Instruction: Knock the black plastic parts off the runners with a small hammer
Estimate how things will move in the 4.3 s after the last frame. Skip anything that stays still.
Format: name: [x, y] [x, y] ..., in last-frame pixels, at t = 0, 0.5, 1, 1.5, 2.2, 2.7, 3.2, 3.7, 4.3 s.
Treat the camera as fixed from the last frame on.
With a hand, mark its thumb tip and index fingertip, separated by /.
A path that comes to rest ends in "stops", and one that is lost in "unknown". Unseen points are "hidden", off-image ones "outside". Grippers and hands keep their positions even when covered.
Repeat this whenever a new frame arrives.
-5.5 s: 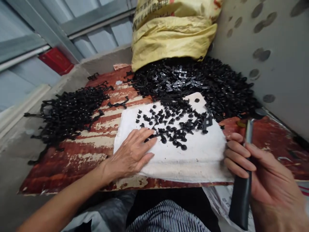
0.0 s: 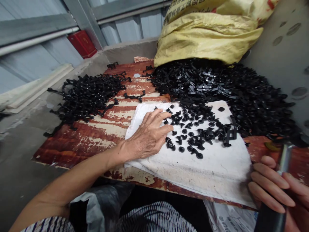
small hammer with yellow and black head: [278, 184] [280, 185] [281, 186] [281, 185] [282, 185] [291, 189] [284, 185] [291, 192] outside
black plastic runner frame: [231, 131] [231, 131] [231, 131] [231, 131] [231, 131] [231, 131] [231, 131] [231, 131] [242, 131]
left hand: [164, 134]/[173, 132] [162, 137]/[167, 144] [165, 141]/[172, 144] [172, 136]/[171, 140] [167, 147]/[170, 148] [168, 144]/[173, 148] [170, 149]/[172, 151] [176, 150]/[180, 153] [230, 135]/[231, 140]
right hand: [273, 175]/[271, 165] [273, 176]/[271, 165] [285, 169]/[283, 166] [277, 178]/[274, 166] [279, 181]/[274, 165] [283, 177]/[276, 165] [279, 174]/[277, 166] [297, 176]/[281, 167] outside/[293, 166]

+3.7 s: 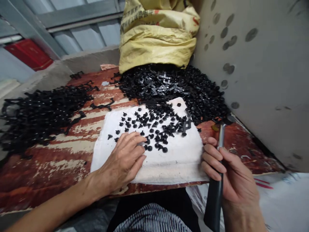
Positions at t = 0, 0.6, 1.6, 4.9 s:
small hammer with yellow and black head: [219, 161] [231, 163] outside hidden
black plastic runner frame: [186, 124] [192, 121] [172, 224] [102, 144]
left hand: [142, 152]/[146, 153] [182, 127]/[186, 131] outside/[170, 204] [105, 135]/[101, 142]
right hand: [219, 148]/[213, 144] [225, 147]/[219, 141] outside/[192, 223] unknown

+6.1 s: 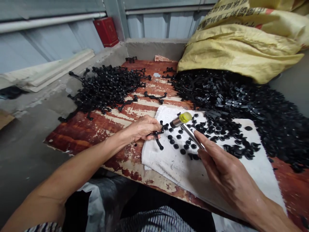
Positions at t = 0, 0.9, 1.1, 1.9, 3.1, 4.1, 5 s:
small hammer with yellow and black head: [202, 148] [187, 139] [199, 133] [182, 139] [221, 165] [200, 153] [204, 152]
black plastic runner frame: [156, 133] [154, 135] [157, 140] [157, 143] [159, 136] [159, 134] [159, 133]
left hand: [162, 128]/[159, 131] [158, 129]/[157, 133] [163, 135]/[160, 141] [170, 139]/[160, 135] [164, 134]/[159, 132] stops
right hand: [202, 153]/[193, 131] [197, 143]/[182, 128] [186, 130]/[188, 135] [167, 132]/[171, 137] [206, 153]/[204, 153] [205, 163]/[192, 136] [209, 163]/[197, 137]

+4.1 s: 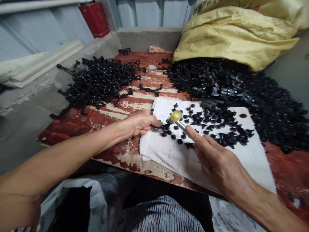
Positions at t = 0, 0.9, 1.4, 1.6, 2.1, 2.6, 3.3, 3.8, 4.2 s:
small hammer with yellow and black head: [197, 140] [201, 139] [194, 138] [233, 152] [236, 172] [239, 173] [230, 170] [212, 147] [206, 146]
black plastic runner frame: [156, 126] [157, 125] [156, 125] [153, 125] [161, 144] [162, 144] stops
left hand: [162, 125]/[156, 121] [162, 125]/[156, 121] [162, 124]/[157, 121] [158, 118]/[158, 122] [167, 136]/[159, 143] [168, 135]/[161, 143] [167, 134]/[158, 139] stops
right hand: [202, 150]/[189, 124] [206, 150]/[194, 124] [202, 147]/[185, 125] [226, 150]/[222, 126] [232, 166]/[226, 151] [235, 169]/[227, 151] [226, 168]/[218, 145] [211, 159]/[204, 130] [208, 159]/[195, 129]

